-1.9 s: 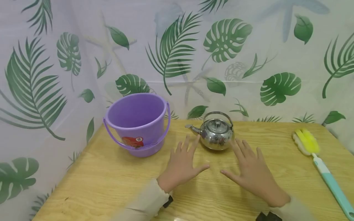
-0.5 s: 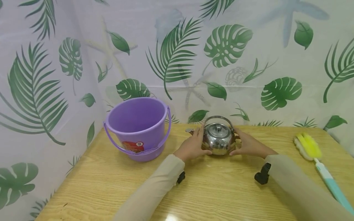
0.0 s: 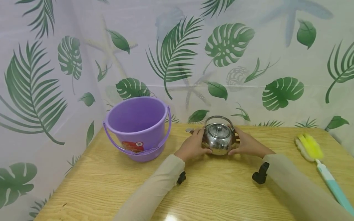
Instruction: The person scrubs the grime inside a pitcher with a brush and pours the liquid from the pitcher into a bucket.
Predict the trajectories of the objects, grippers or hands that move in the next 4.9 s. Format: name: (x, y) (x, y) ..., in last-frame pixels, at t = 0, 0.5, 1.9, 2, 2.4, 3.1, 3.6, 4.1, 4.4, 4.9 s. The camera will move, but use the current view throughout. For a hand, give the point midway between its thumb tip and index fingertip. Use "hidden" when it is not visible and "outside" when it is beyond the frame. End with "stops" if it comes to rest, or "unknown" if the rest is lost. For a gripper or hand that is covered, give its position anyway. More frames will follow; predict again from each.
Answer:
stainless steel teapot: (218, 140) (219, 138) (226, 167) stops
round steel teapot lid: (219, 130) (220, 128) (226, 155) stops
left hand: (211, 135) (212, 133) (216, 160) (216, 160) (216, 159) (213, 156) (212, 154) (215, 156) (214, 156) (212, 147)
right hand: (229, 135) (230, 134) (238, 160) (237, 160) (236, 160) (241, 152) (241, 143) (229, 151) (225, 153) (225, 152)

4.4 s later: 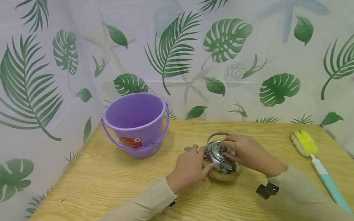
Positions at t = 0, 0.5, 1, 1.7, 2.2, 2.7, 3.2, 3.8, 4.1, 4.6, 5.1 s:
round steel teapot lid: (222, 151) (223, 152) (222, 151) (222, 151) (229, 144) (251, 132) (255, 134) (256, 138) stops
left hand: (212, 151) (210, 143) stops
right hand: (223, 148) (223, 147) (222, 148) (222, 146) (228, 141) (248, 129) (252, 130) (252, 135) (252, 136) (255, 134) (251, 135)

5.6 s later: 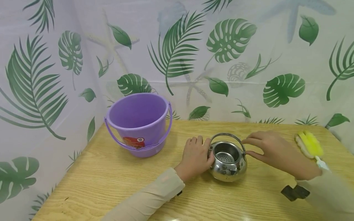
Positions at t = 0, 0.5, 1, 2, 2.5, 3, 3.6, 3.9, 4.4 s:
steel tea strainer basket: (226, 153) (226, 153) (225, 154) (225, 153) (226, 153) (226, 149) (227, 145) (234, 139) (252, 130)
right hand: (243, 145) (232, 159) (231, 164) (233, 160) (233, 159) (234, 155) (235, 149) (241, 145) (257, 137)

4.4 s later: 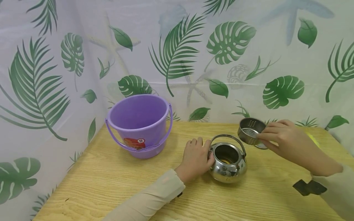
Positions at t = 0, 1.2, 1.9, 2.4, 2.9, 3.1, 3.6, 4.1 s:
steel tea strainer basket: (252, 131) (280, 144) (277, 151) stops
right hand: (257, 138) (280, 148) (277, 153) (277, 155) (277, 157) (277, 157) (276, 152) (283, 146)

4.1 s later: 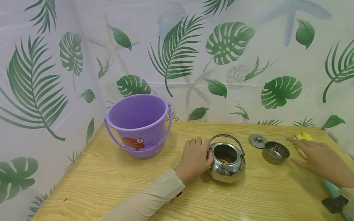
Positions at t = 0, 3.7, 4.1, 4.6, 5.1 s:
yellow sponge brush with teal handle: (305, 139) (328, 157) (328, 155) (328, 147) (318, 142)
right hand: (281, 146) (329, 158) (329, 158) (330, 150) (321, 142)

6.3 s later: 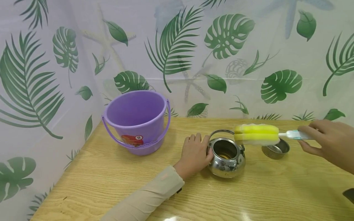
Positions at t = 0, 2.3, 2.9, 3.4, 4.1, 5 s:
yellow sponge brush with teal handle: (293, 134) (246, 136) (245, 134) (243, 131) (242, 132) (238, 128)
right hand: (296, 134) (245, 136) (244, 135) (242, 133) (241, 135) (238, 125)

